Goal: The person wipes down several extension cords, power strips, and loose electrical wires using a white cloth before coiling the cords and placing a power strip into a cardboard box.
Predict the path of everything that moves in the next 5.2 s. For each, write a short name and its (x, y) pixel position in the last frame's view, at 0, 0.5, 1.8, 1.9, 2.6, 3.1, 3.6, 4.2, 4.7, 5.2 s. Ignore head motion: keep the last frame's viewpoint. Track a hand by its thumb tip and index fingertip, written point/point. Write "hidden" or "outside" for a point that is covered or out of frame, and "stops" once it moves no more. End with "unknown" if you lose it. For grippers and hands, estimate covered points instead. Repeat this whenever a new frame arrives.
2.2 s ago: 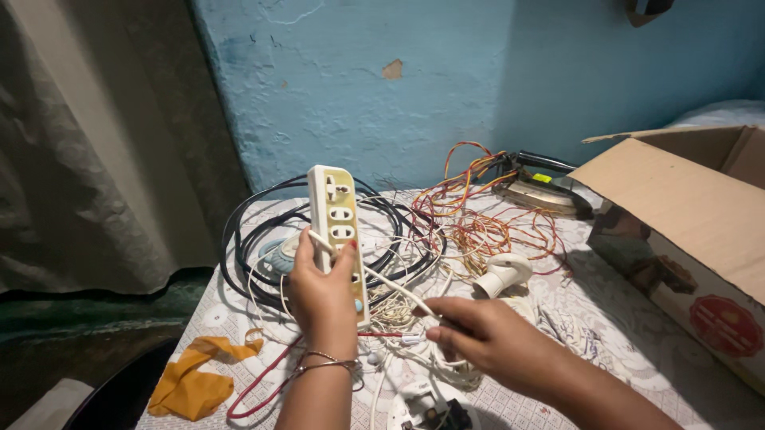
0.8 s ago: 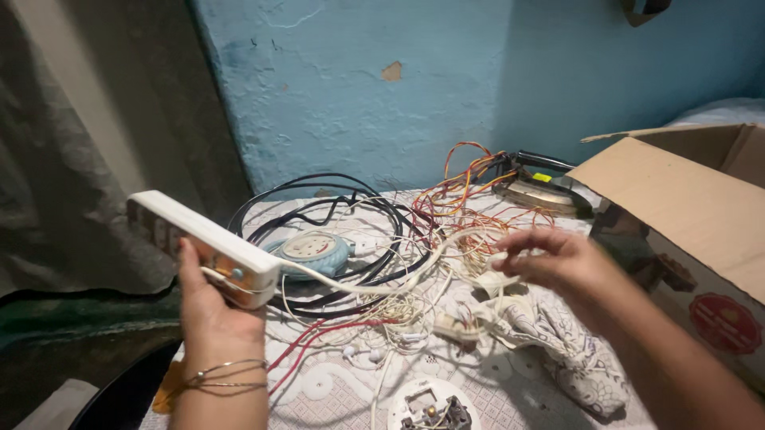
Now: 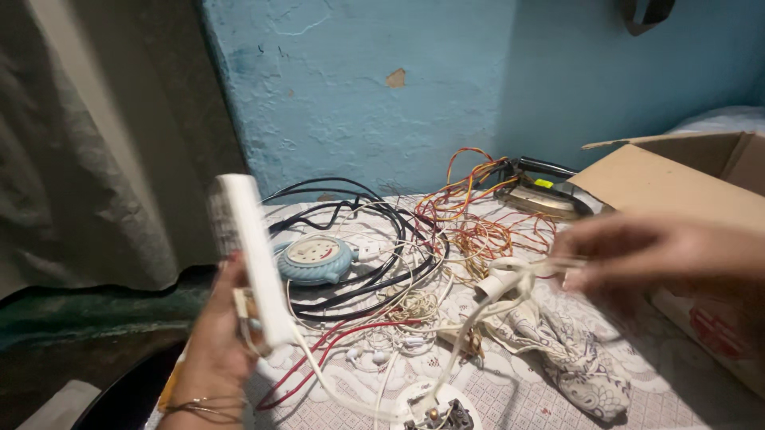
white and gold power strip with cord: (249, 263) (347, 296) (349, 321) (348, 320) (363, 325) (361, 324) (371, 329) (357, 373) (338, 380) (384, 355)
tangled bundle of thin cream wire: (409, 308) (409, 308) (409, 308) (409, 308) (409, 308) (409, 308) (409, 308) (409, 308) (409, 308) (427, 277)
left hand: (240, 256)/(263, 260) (334, 283)/(355, 287) (338, 305)/(355, 314) (338, 309)/(353, 315) (355, 316)/(365, 314) (358, 316)/(363, 310) (370, 324)/(367, 303) (340, 382)/(300, 381) (423, 296)/(419, 285) (378, 253)/(385, 246)
right hand: (571, 290)/(568, 284) (427, 300)/(413, 329) (578, 405)/(567, 389) (569, 401)/(573, 391) (401, 337)/(398, 334) (460, 299)/(464, 300) (498, 241)/(491, 251) (488, 252)/(494, 263) (520, 231)/(505, 236) (565, 249)/(554, 270)

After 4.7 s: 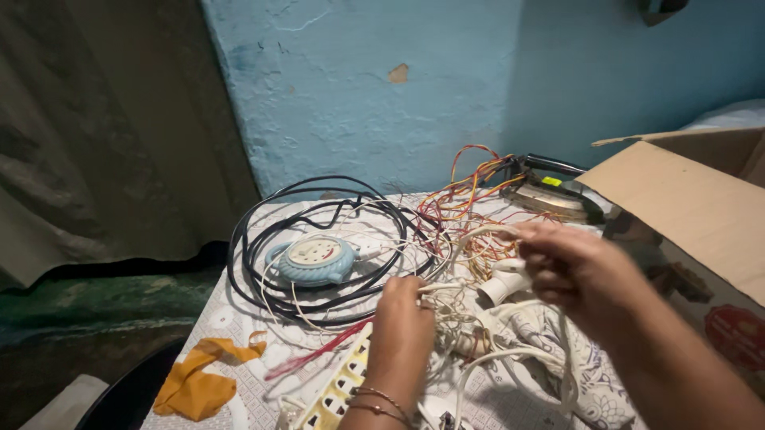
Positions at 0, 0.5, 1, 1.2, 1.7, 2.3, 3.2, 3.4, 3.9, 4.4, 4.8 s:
white and gold power strip with cord: (341, 385) (388, 360) hidden hidden hidden hidden (350, 387) (348, 394) (323, 403) (350, 387) (372, 374)
tangled bundle of thin cream wire: (452, 313) (432, 287) (465, 321) (461, 320) (461, 337) (472, 333) (228, 288) (240, 344) (293, 337) stops
left hand: (428, 298)/(425, 287) (383, 254)/(389, 247) (451, 246)/(457, 224) (440, 259)/(418, 245) (427, 279)/(437, 291) (391, 270)/(404, 275) (405, 280)/(416, 276) (411, 285)/(414, 287) (403, 234)/(419, 236) (487, 257)/(503, 277) (438, 243)/(443, 257)
right hand: (532, 233)/(516, 238) (580, 252)/(568, 274) (471, 265)/(466, 261) (496, 232)/(483, 235) (448, 308)/(442, 283) (494, 314)/(483, 302) (242, 252)/(244, 264) (244, 317)/(252, 327) (445, 257)/(442, 243) (715, 90)/(665, 112) (711, 112)/(660, 127)

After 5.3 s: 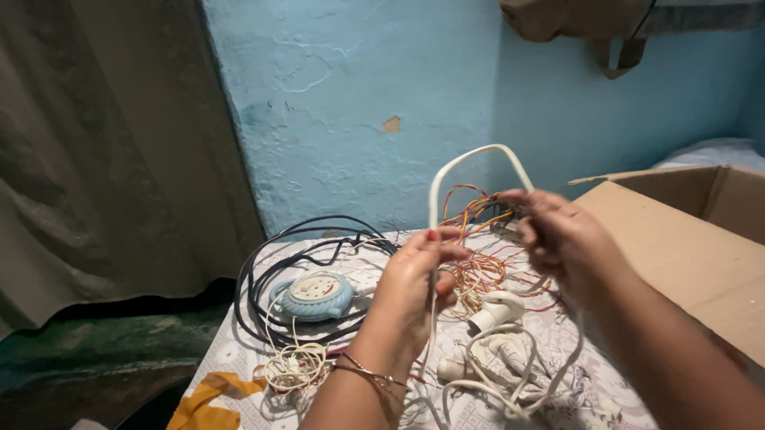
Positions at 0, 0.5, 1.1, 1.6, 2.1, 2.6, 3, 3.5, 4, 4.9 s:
white and gold power strip with cord: hidden hidden hidden (374, 391) (364, 370) (359, 326) (394, 321) (377, 288) (355, 280) (364, 300)
white patterned cloth: (550, 385) (550, 385) (550, 385) (550, 385) (550, 385) (538, 382) (641, 376) (314, 322) (287, 297) (558, 332)
left hand: (434, 234)/(455, 232) (385, 242)/(403, 244) (382, 250)/(398, 259) (375, 426)/(342, 389) (374, 363)/(353, 353) (337, 283)/(389, 301) (371, 290)/(414, 301) (364, 326)/(400, 309) (350, 314)/(384, 297) (352, 297)/(371, 287)
right hand: (535, 199)/(505, 201) (425, 314)/(429, 329) (422, 362)/(443, 374) (519, 281)/(530, 292) (518, 310)/(539, 292) (542, 402)/(554, 375) (664, 363)/(674, 346) (358, 378)/(359, 321) (354, 352)/(340, 291) (581, 337)/(599, 316)

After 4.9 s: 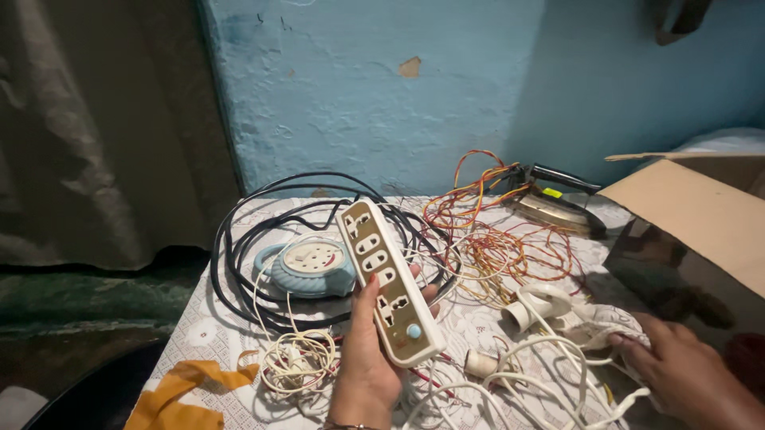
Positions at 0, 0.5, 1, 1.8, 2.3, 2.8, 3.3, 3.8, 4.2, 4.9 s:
white and gold power strip with cord: (387, 282) (347, 184) (229, 184) (492, 294) (392, 217) (458, 315) (502, 251) (359, 205) (226, 184) (189, 229)
white patterned cloth: (604, 328) outside stops
left hand: (374, 279)/(393, 265) (322, 187)/(353, 166) (246, 174)/(250, 180) (484, 338)/(478, 262) (410, 228)/(376, 196) (491, 329)/(439, 291) (479, 266)/(489, 241) (323, 201)/(370, 201) (197, 194)/(239, 173) (153, 228)/(202, 216)
right hand: (622, 334)/(641, 311) (411, 413)/(396, 371) (494, 395)/(459, 371) (508, 268)/(496, 266) (462, 331)/(451, 331) (470, 298)/(467, 296) (491, 278)/(482, 271) (486, 349)/(474, 318) (540, 368)/(507, 325) (588, 305)/(558, 280)

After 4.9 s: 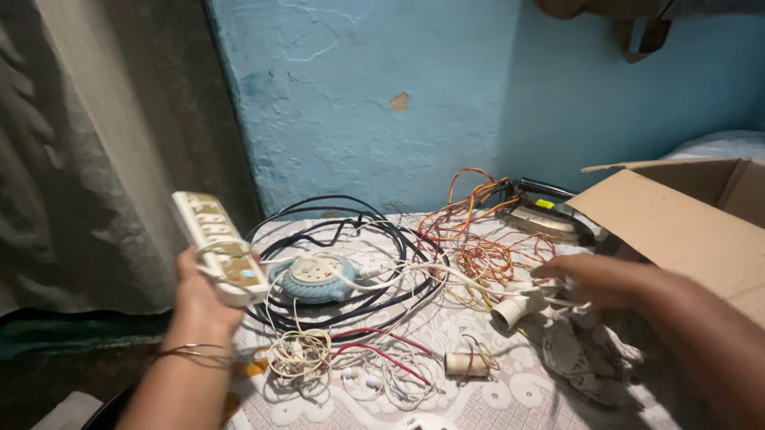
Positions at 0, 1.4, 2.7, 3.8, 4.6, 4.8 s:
white and gold power strip with cord: (221, 247) (416, 294) (362, 238) (109, 261) (234, 204) (326, 200)
left hand: (195, 249)/(231, 238) (418, 290)/(412, 281) (373, 246)/(352, 246) (81, 250)/(103, 248) (234, 198)/(248, 204) (324, 187)/(334, 197)
right hand: (557, 298)/(532, 279) (422, 274)/(427, 267) (438, 327)/(444, 321) (546, 242)/(547, 242) (447, 246)/(444, 235) (363, 292)/(346, 273)

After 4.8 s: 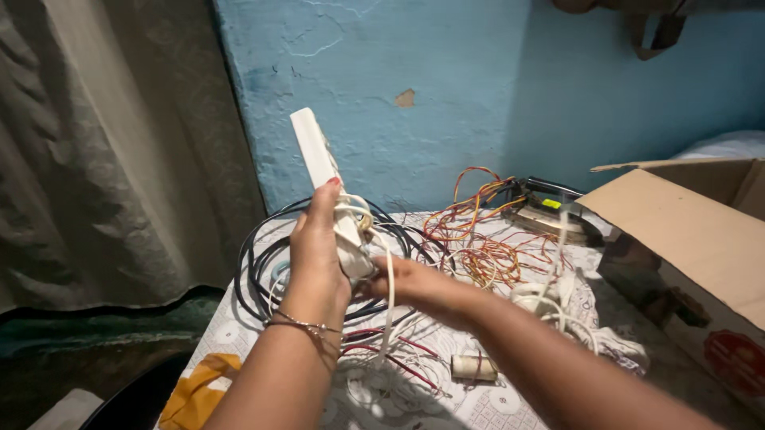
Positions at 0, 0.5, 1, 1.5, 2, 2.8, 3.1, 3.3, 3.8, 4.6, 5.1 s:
white and gold power strip with cord: (333, 195) (396, 253) (471, 319) (409, 234) (438, 266) (424, 294) (483, 311) (483, 321) (400, 266) (354, 235) (316, 252)
left hand: (332, 181)/(342, 191) (408, 269)/(388, 249) (456, 318)/(458, 260) (412, 232)/(403, 225) (442, 268)/(442, 256) (463, 307)/(454, 268) (474, 318)/(469, 296) (467, 311)/(468, 272) (390, 253)/(413, 239) (332, 222)/(374, 215) (290, 242)/(309, 259)
right hand: (371, 289)/(353, 270) (422, 259)/(413, 257) (479, 287)/(469, 291) (442, 273)/(428, 276) (438, 282)/(472, 281) (453, 285)/(452, 283) (453, 285)/(447, 277) (476, 286)/(470, 283) (520, 241)/(515, 245) (541, 236)/(531, 245) (508, 285)/(503, 302)

